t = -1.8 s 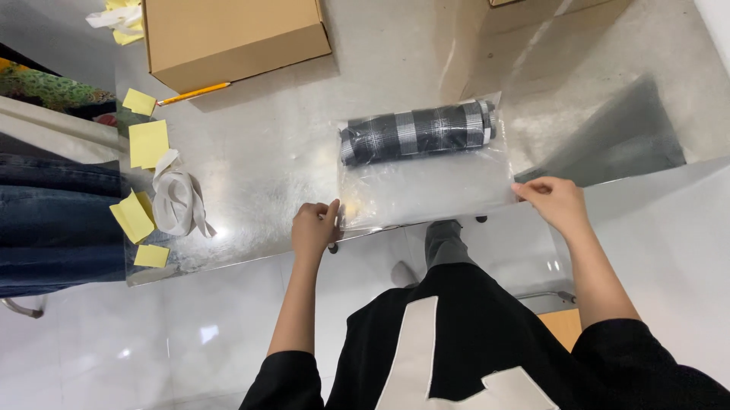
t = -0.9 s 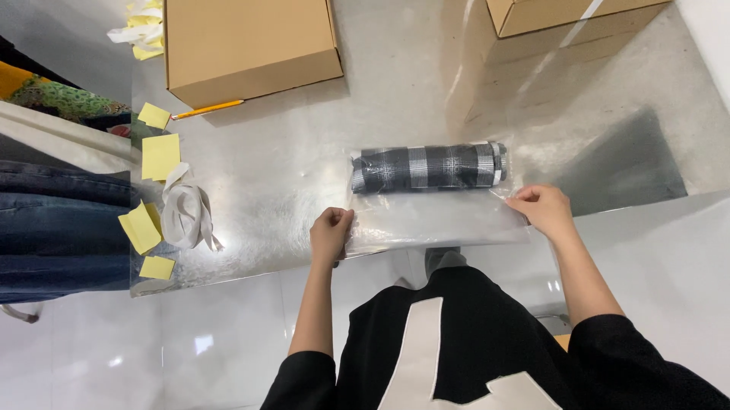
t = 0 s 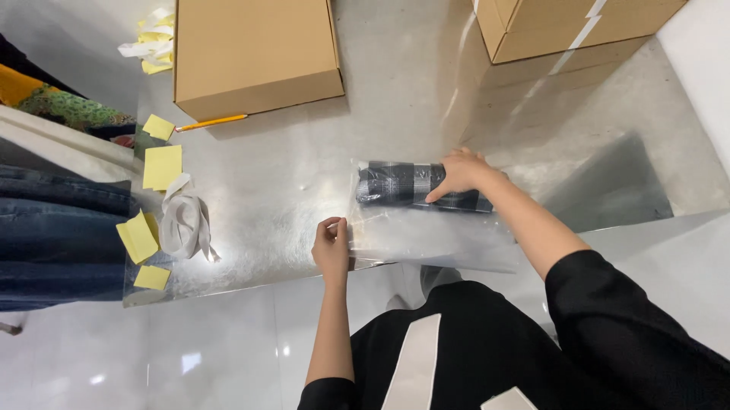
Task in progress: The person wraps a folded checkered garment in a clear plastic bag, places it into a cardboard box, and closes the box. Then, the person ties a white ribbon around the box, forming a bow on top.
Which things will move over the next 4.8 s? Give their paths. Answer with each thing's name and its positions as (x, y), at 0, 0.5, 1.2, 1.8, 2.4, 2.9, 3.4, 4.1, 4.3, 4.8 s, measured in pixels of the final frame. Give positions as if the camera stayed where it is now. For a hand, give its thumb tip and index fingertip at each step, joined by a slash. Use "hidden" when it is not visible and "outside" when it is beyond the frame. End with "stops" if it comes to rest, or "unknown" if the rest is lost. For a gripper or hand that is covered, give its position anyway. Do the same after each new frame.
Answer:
rolled checkered garment in clear plastic bag: (424, 194) (542, 150) (545, 152) (553, 120) stops
brown cardboard box with hinged lid: (257, 48) (257, 48) (257, 48) (257, 48) (277, 56) (315, 64) (354, 109) (374, 123) (373, 131) (382, 128)
left hand: (342, 221)/(341, 222) (394, 188)/(387, 179) (399, 170)/(383, 153) (336, 157)/(308, 150) (285, 193)/(260, 187) (284, 194)/(259, 188) (279, 192)/(247, 197) (334, 203)/(331, 213) (329, 207)/(333, 221) (314, 174)/(307, 168)
right hand: (420, 205)/(440, 170) (554, 143)/(597, 138) (483, 164)/(497, 143) (401, 116)/(405, 104) (338, 59)/(345, 91) (400, 71)/(404, 102) (452, 136)/(448, 169) (476, 168)/(473, 206) (472, 166)/(476, 191) (483, 156)/(478, 157)

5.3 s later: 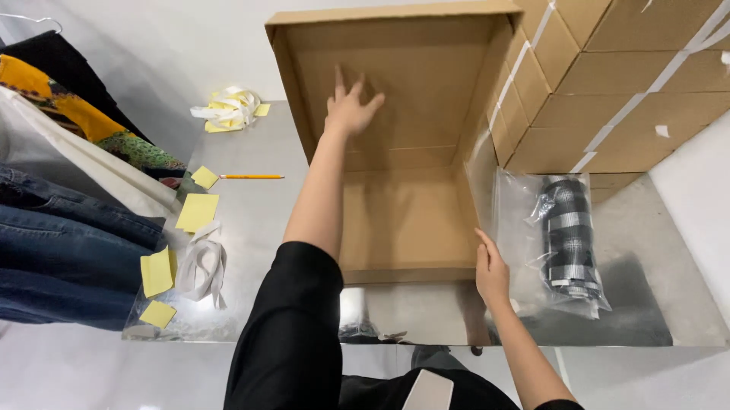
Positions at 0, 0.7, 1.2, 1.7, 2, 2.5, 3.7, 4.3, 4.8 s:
rolled checkered garment in clear plastic bag: (559, 239) (559, 239) (555, 237) (568, 230) (565, 191) (405, 224) (387, 233) (386, 232) (387, 225)
brown cardboard box with hinged lid: (401, 194) (391, 206) (388, 206) (390, 213) (390, 213) (393, 214) (388, 214) stops
left hand: (383, 94)/(363, 73) (433, 290)/(424, 269) (428, 281)/(417, 273) (425, 283)/(416, 275) (426, 286)/(413, 276) (420, 309)/(410, 301) (360, 285)/(352, 276) (371, 288)/(345, 250) (381, 284)/(360, 238)
right hand: (484, 247)/(476, 231) (552, 252)/(576, 246) (551, 251)/(588, 268) (561, 254)/(587, 257) (571, 228)/(591, 211) (427, 231)/(423, 209) (396, 249)/(388, 218) (459, 151)/(471, 138) (438, 112)/(443, 132)

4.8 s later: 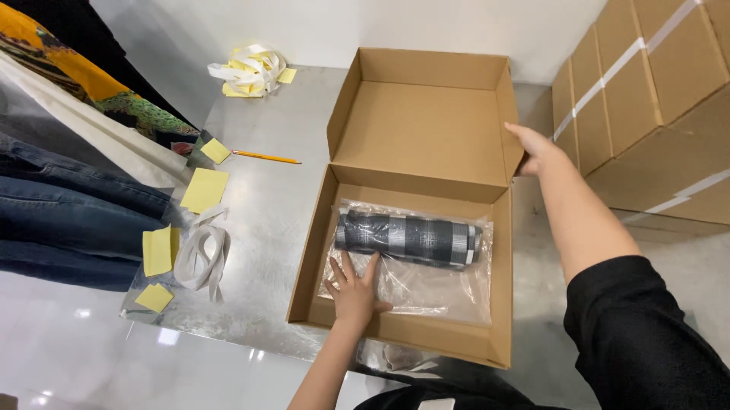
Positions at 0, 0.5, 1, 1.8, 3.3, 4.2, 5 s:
rolled checkered garment in clear plastic bag: (408, 247) (409, 250) (397, 269) hidden hidden hidden hidden
brown cardboard box with hinged lid: (411, 222) (416, 218) (417, 220) (415, 269) (410, 274) (417, 260) (395, 235)
left hand: (391, 310)/(375, 254) (386, 308)/(375, 254) (306, 302)/(295, 282) (264, 326)/(296, 310) (140, 383)/(155, 292) (222, 326)/(261, 292) (242, 290)/(229, 280)
right hand: (495, 116)/(495, 138) (519, 167)/(553, 141) (548, 224)/(572, 212) (505, 399)/(499, 377) outside/(665, 329) (590, 355)/(573, 298) (328, 323)/(313, 290)

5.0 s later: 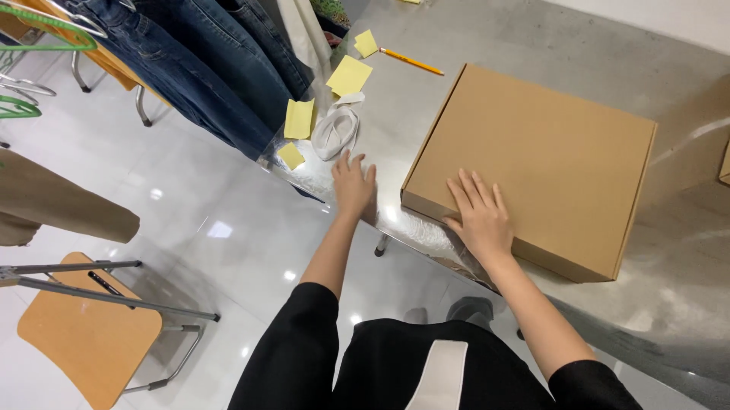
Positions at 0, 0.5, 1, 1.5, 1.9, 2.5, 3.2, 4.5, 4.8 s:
white ribbon: (335, 130) (352, 164) (365, 280) (372, 384) outside outside outside outside (328, 400)
left hand: (373, 168)/(362, 156) (360, 195)/(355, 181) (357, 275)/(357, 273) (359, 371)/(368, 366) outside outside outside (289, 405)/(292, 405) outside
right hand: (447, 218)/(449, 180) (448, 220)/(452, 180) (437, 221)/(443, 188) (380, 364)/(373, 349) (345, 370)/(343, 361) (360, 397)/(355, 377) outside outside (399, 352)/(399, 340)

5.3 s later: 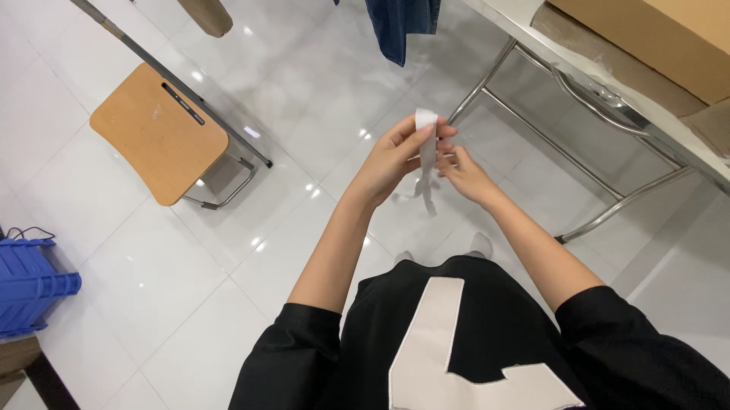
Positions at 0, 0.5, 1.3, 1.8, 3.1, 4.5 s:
white ribbon: (427, 148) (381, 135) (379, 151) (448, 157) (444, 167) (417, 107)
left hand: (431, 126)/(446, 121) (366, 89)/(381, 81) (278, 132)/(270, 141) (427, 164)/(443, 141) (443, 172)/(436, 166) (424, 117)/(434, 121)
right hand: (432, 154)/(441, 152) (404, 203)/(406, 163) (444, 165)/(442, 166) (439, 130)/(433, 133) (450, 133)/(433, 133) (461, 101)/(443, 112)

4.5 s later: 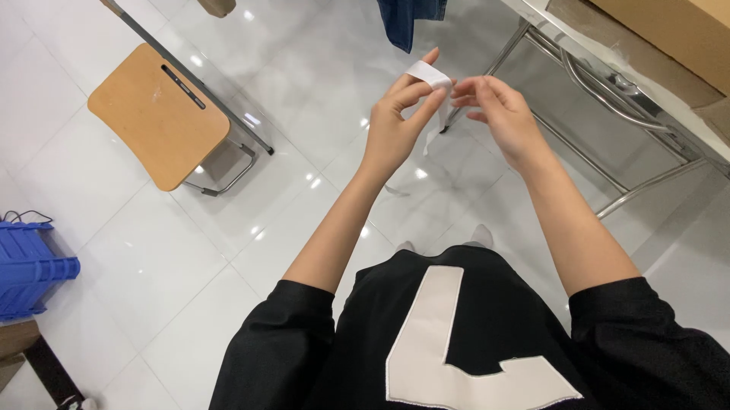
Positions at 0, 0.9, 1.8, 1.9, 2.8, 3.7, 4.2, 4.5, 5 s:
brown cardboard box with hinged lid: (679, 32) (679, 32) (679, 32) (679, 32) (679, 32) (679, 32) outside outside outside
white ribbon: (433, 82) (443, 153) (642, 125) (660, 107) outside outside outside outside outside
left hand: (441, 93)/(450, 98) (449, 121)/(458, 129) (554, 83)/(538, 89) (567, 62)/(550, 68) outside outside outside outside outside
right hand: (478, 79)/(457, 91) (445, 145)/(447, 151) outside outside outside outside outside outside outside

